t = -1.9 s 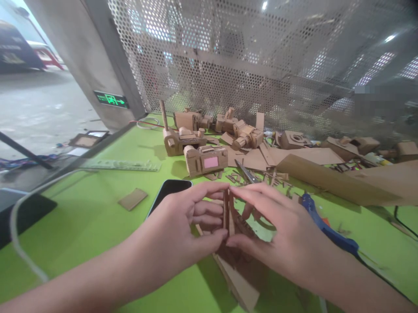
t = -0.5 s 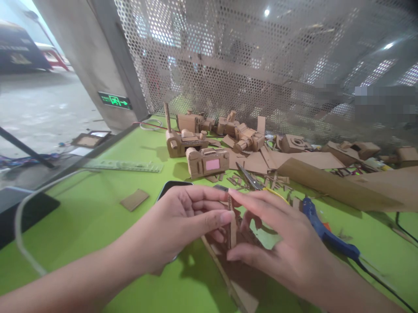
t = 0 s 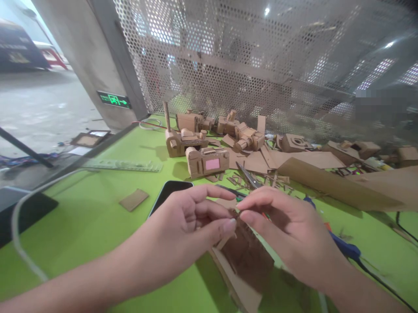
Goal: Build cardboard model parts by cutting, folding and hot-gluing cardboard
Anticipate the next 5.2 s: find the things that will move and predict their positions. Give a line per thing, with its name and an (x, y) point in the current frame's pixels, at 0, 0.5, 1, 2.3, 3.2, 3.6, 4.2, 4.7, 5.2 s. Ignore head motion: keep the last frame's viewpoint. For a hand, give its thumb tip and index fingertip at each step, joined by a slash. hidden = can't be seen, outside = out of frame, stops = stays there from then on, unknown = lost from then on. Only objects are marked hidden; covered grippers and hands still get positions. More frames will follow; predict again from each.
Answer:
narrow cardboard strip: (235, 215) (236, 208) (239, 211) (234, 214) (222, 207) (221, 216) stops
left hand: (245, 229)/(239, 205) (233, 213)/(239, 206) (228, 216)/(236, 218) (225, 216)/(229, 233) (217, 206)/(211, 225) (216, 217)/(212, 226) (209, 223)/(208, 236) (211, 221)/(203, 240) (213, 212)/(203, 234)
right hand: (239, 212)/(235, 212) (248, 204)/(246, 202) (249, 210)/(248, 210) (234, 216)/(235, 212) (230, 206)/(227, 209) (229, 207)/(225, 210) (234, 207)/(226, 211) (239, 207)/(228, 209) (237, 206)/(227, 208)

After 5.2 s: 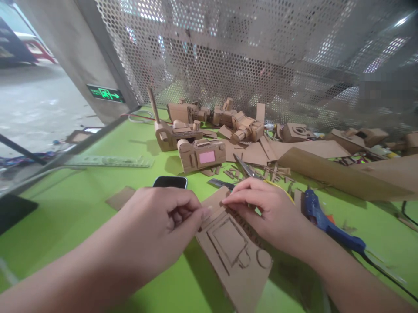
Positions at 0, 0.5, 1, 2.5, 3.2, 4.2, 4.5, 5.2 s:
narrow cardboard strip: (214, 214) (218, 215) (222, 202) (222, 205) (223, 213) (224, 214) (225, 214) (219, 206)
scissors with red and yellow handles: (253, 174) (253, 174) (260, 186) (290, 251) hidden (289, 255) (287, 254) (290, 219)
left hand: (205, 210)/(195, 234) (213, 213)/(209, 226) (226, 210)/(219, 222) (224, 213)/(221, 220) (228, 220)/(228, 229) (227, 221)/(226, 231) (228, 220)/(226, 231) (227, 210)/(223, 208)
right hand: (233, 202)/(222, 205) (232, 203)/(223, 205) (267, 197)/(265, 190) (299, 311)/(274, 232) unknown

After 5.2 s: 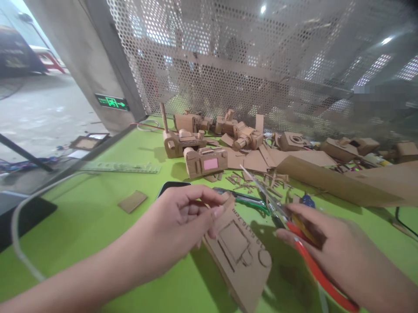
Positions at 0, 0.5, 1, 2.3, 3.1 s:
narrow cardboard strip: (224, 207) (221, 210) (218, 212) (219, 217) (218, 216)
scissors with red and yellow handles: (287, 221) (269, 208) hidden (291, 205) (291, 205)
right hand: (278, 228)/(277, 213) (264, 200)/(254, 197) (234, 206)/(221, 208) stops

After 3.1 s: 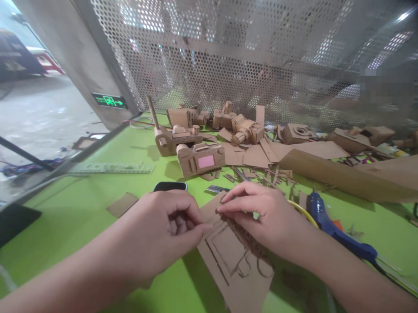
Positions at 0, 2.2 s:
narrow cardboard strip: (212, 221) (217, 211)
blue hot glue gun: (330, 226) (331, 212)
left hand: (210, 225)/(195, 238) (217, 209)/(234, 205)
right hand: (230, 209)/(215, 212) (286, 229)/(314, 166)

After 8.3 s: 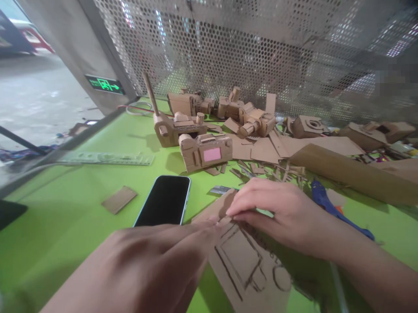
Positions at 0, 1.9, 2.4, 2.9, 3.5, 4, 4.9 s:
right hand: (234, 218)/(227, 221) (244, 231)/(223, 222) (260, 216)/(228, 220) (263, 211)/(226, 221) (278, 167)/(275, 163) (258, 184)/(255, 173) (267, 181)/(259, 185)

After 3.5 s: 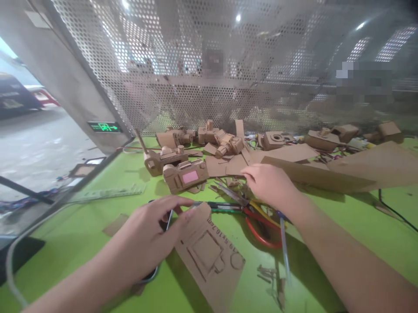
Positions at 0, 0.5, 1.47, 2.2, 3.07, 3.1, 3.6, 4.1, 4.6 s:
small cardboard scrap: hidden hidden (213, 192) (199, 181) (184, 199) (184, 199) (186, 199) (196, 183) (209, 200)
left hand: (194, 208)/(192, 205) (182, 155)/(183, 171) (208, 196)/(207, 202) (195, 185)/(195, 193) (159, 163)/(160, 171) (162, 167)/(162, 174) (178, 199)/(195, 192) (192, 185)/(193, 193) (210, 203)/(214, 203)
right hand: (243, 178)/(241, 175) (232, 194)/(230, 186) (215, 191)/(212, 195) (224, 183)/(219, 189) (242, 181)/(239, 187) (242, 181)/(238, 187) (239, 183)/(236, 189) (232, 182)/(228, 186) (213, 191)/(213, 202)

